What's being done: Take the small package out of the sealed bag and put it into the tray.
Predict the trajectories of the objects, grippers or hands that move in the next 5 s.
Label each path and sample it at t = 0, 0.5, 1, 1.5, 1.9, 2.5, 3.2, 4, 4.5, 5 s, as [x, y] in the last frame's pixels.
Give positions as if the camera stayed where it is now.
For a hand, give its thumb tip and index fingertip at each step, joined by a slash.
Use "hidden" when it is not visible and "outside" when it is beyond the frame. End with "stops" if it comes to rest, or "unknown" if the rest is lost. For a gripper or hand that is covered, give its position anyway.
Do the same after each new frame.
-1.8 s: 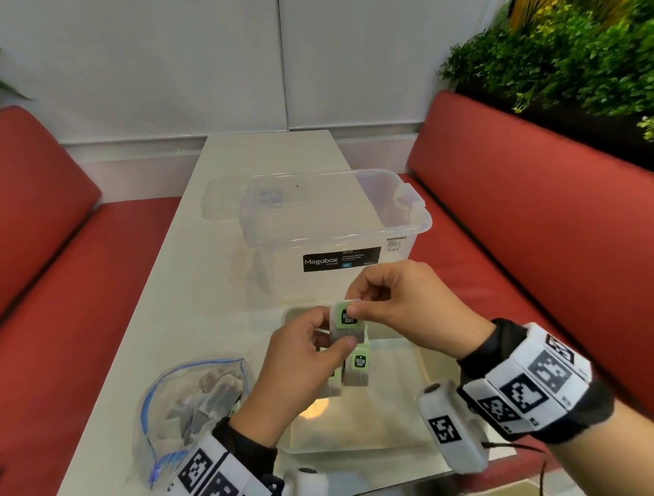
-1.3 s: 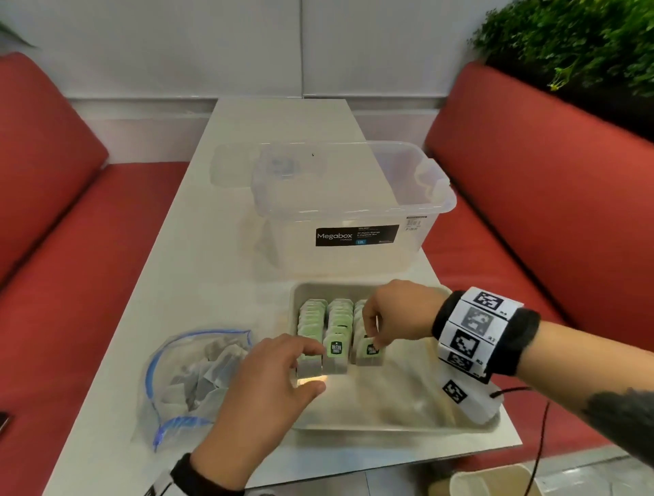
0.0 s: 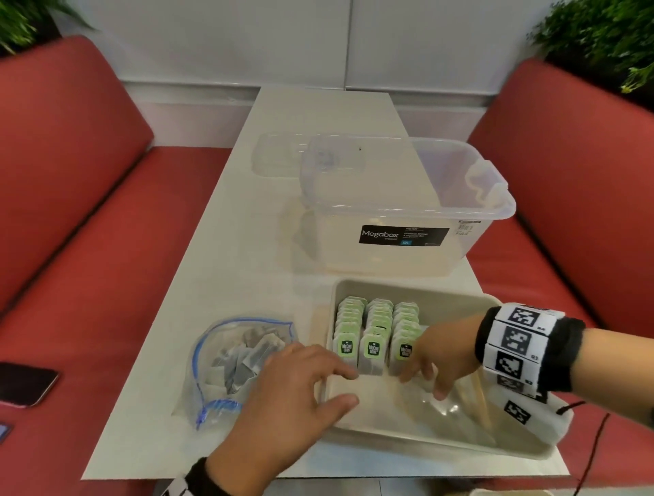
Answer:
bunch of tea bags: hidden hidden hidden hidden [220, 367] [231, 353] [229, 349] [307, 346] [416, 324] [406, 364]
green-tagged tea bag: hidden hidden hidden hidden hidden hidden hidden [340, 286] [537, 274] [504, 293]
left hand: [360, 402]/[359, 384] [203, 390]/[212, 337] [193, 388]/[220, 323] [189, 385]/[210, 319] [206, 374]/[212, 320] [185, 337]/[187, 303] [238, 341]/[249, 308] [301, 332]/[327, 307] [420, 322]/[435, 283] [413, 374]/[422, 326]
right hand: [432, 395]/[397, 376] [258, 359]/[243, 351] [247, 404]/[247, 387] [223, 368]/[224, 377] [227, 350]/[220, 344] [247, 338]/[251, 332] [233, 325]/[244, 323] [380, 250]/[386, 247] [418, 269]/[419, 262] [455, 288]/[456, 282]

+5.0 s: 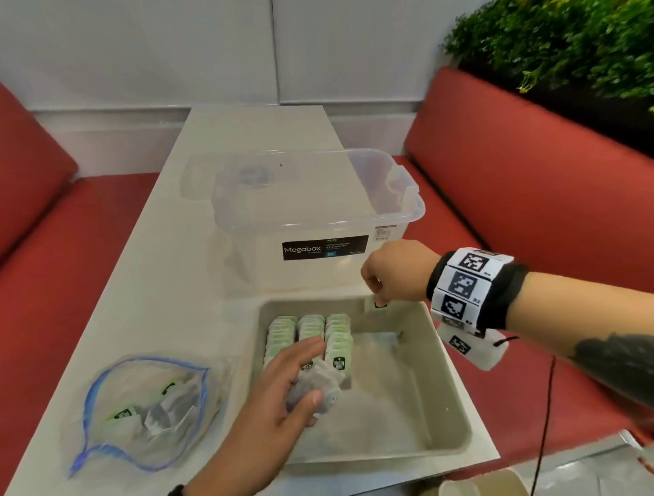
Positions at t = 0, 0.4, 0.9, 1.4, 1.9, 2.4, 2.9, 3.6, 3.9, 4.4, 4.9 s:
bunch of tea bags: [315, 387] [319, 388] [321, 389] [318, 387] [294, 360] [293, 366] [284, 375] [293, 375] [295, 369] [318, 383] [304, 389]
green-tagged tea bag: [377, 306] [365, 314] [358, 319] [352, 321] [354, 366] stops
green-tagged tea bag: hidden hidden hidden hidden hidden hidden [284, 356] [313, 304] [320, 310] [323, 333] [303, 338]
left hand: [322, 396]/[329, 345] [321, 393]/[330, 350] [322, 398]/[333, 350] [321, 397]/[329, 348] [305, 361]/[299, 325] [281, 339]/[307, 330] [246, 317]/[305, 324] [297, 359]/[296, 326] [308, 363]/[298, 333] [326, 373]/[341, 330] [314, 384]/[322, 345]
right hand: [376, 296]/[376, 289] [364, 304]/[360, 287] [359, 314]/[370, 302] [357, 319]/[370, 302] [358, 316]/[363, 287] [302, 356]/[285, 349] [263, 333]/[262, 329] [307, 288]/[304, 283] [322, 293]/[323, 289] [317, 313]/[311, 313] [380, 333]/[362, 337]

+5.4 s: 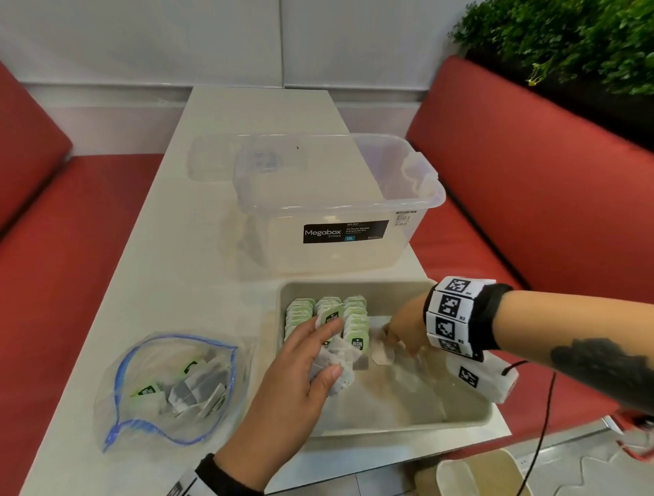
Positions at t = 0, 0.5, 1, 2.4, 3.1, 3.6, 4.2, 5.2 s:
bunch of tea bags: [335, 365] [336, 364] [329, 358] [334, 321] [310, 337] [312, 336] [311, 337] [320, 340]
green-tagged tea bag: [381, 348] [384, 357] [396, 357] [513, 310] [490, 314] [476, 318] [435, 319] [450, 340]
green-tagged tea bag: [329, 318] [329, 318] [323, 311] [314, 278] [294, 303] [297, 302] [298, 301] [306, 299]
left hand: [340, 362]/[350, 322] [341, 362]/[349, 322] [336, 355]/[340, 314] [335, 314]/[333, 279] [312, 336]/[312, 298] [315, 337]/[314, 300] [312, 340]/[311, 300] [323, 337]/[324, 301]
right hand: [408, 350]/[390, 342] [391, 352]/[394, 349] [403, 342]/[402, 338] [390, 290]/[396, 290] [411, 279]/[410, 279] [401, 275]/[397, 276] [383, 298]/[382, 284] [378, 297]/[375, 274]

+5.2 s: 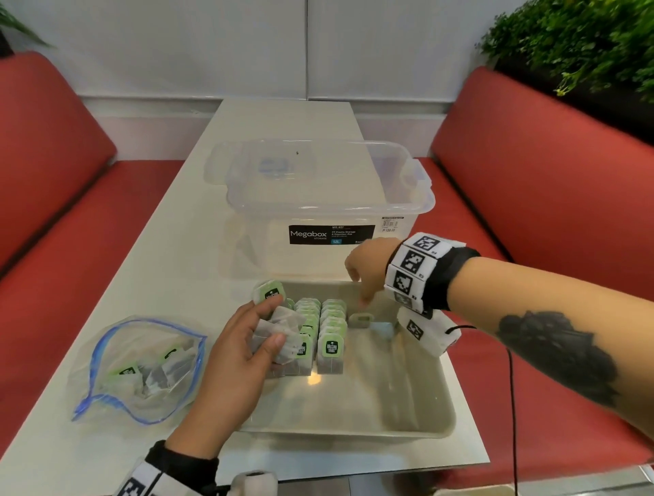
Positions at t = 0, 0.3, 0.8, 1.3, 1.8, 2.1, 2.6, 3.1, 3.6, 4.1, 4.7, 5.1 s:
bunch of tea bags: [279, 334] [299, 340] [293, 345] [290, 347] [294, 325] [288, 325] [323, 356] [298, 359] [299, 363] [298, 364] [299, 362] [294, 353]
green-tagged tea bag: [361, 320] [361, 320] [354, 350] [351, 351] [288, 304] [295, 329] [307, 303] [358, 294] [351, 298] [347, 305] stops
green-tagged tea bag: [269, 294] [297, 297] [286, 302] [284, 306] [271, 294] [266, 296] hidden hidden hidden hidden hidden hidden
green-tagged tea bag: hidden hidden hidden hidden hidden hidden [325, 365] [302, 368] [302, 372] [303, 373] [303, 371] [299, 362]
left hand: [284, 333]/[286, 296] [300, 338]/[312, 304] [294, 343]/[302, 308] [293, 344]/[300, 311] [285, 313]/[301, 294] [289, 305]/[300, 296] [333, 359]/[344, 309] [304, 364]/[309, 315] [303, 368]/[310, 317] [304, 369]/[311, 317] [305, 369]/[311, 319] [305, 364]/[303, 312]
right hand: [356, 301]/[359, 278] [323, 287]/[320, 283] [362, 335]/[364, 332] [382, 346]/[370, 337] [358, 342]/[352, 335] [360, 405]/[364, 382] [314, 292]/[308, 286] [367, 284]/[365, 283] [361, 288]/[363, 276] [358, 301]/[366, 285] [357, 298]/[363, 282] [349, 310]/[366, 287]

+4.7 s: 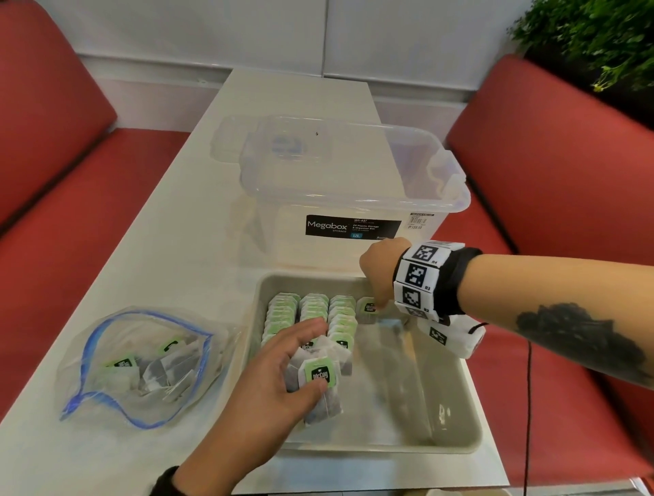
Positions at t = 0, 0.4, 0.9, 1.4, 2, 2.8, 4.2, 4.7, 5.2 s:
bunch of tea bags: [317, 373] [313, 364] [311, 368] [309, 362] [310, 341] [299, 341] [303, 353] stops
green-tagged tea bag: [322, 385] [318, 375] [316, 376] [315, 369] [328, 340] [384, 298] [367, 318] stops
left hand: [322, 381]/[333, 326] [326, 378]/[325, 318] [322, 377]/[323, 321] [317, 368]/[318, 320] [323, 329]/[314, 294] [298, 331]/[297, 300] [303, 344]/[304, 312] stops
right hand: [375, 299]/[382, 282] [366, 312]/[385, 288] [373, 299]/[381, 283] [367, 310]/[385, 285] [326, 355]/[306, 313] [388, 287]/[375, 286] [375, 293]/[379, 294] [371, 294]/[369, 268] [372, 286]/[379, 278]

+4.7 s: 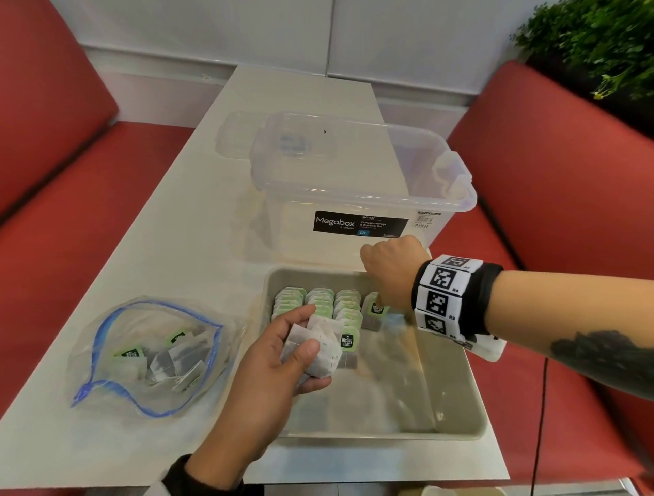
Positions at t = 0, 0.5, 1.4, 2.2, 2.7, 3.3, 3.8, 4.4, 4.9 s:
bunch of tea bags: [314, 347] [314, 346] [300, 344] [322, 347] [320, 349] [319, 349] [320, 350] [324, 348] [327, 348]
green-tagged tea bag: hidden hidden [305, 334] [373, 281] [376, 320] [374, 321] [373, 316] hidden hidden
left hand: [314, 341]/[319, 307] [315, 339]/[318, 307] [294, 305]/[319, 293] [319, 336]/[324, 307] [318, 345]/[321, 309] [318, 349]/[322, 310] [319, 358]/[324, 310] [333, 348]/[327, 306] [339, 344]/[339, 307]
right hand: [377, 290]/[376, 265] [378, 283]/[385, 275] [340, 359]/[330, 362] [366, 273]/[365, 261] [382, 307]/[381, 306] [377, 302]/[376, 297] [379, 295]/[382, 295] [311, 337]/[288, 327] [342, 341]/[311, 317]

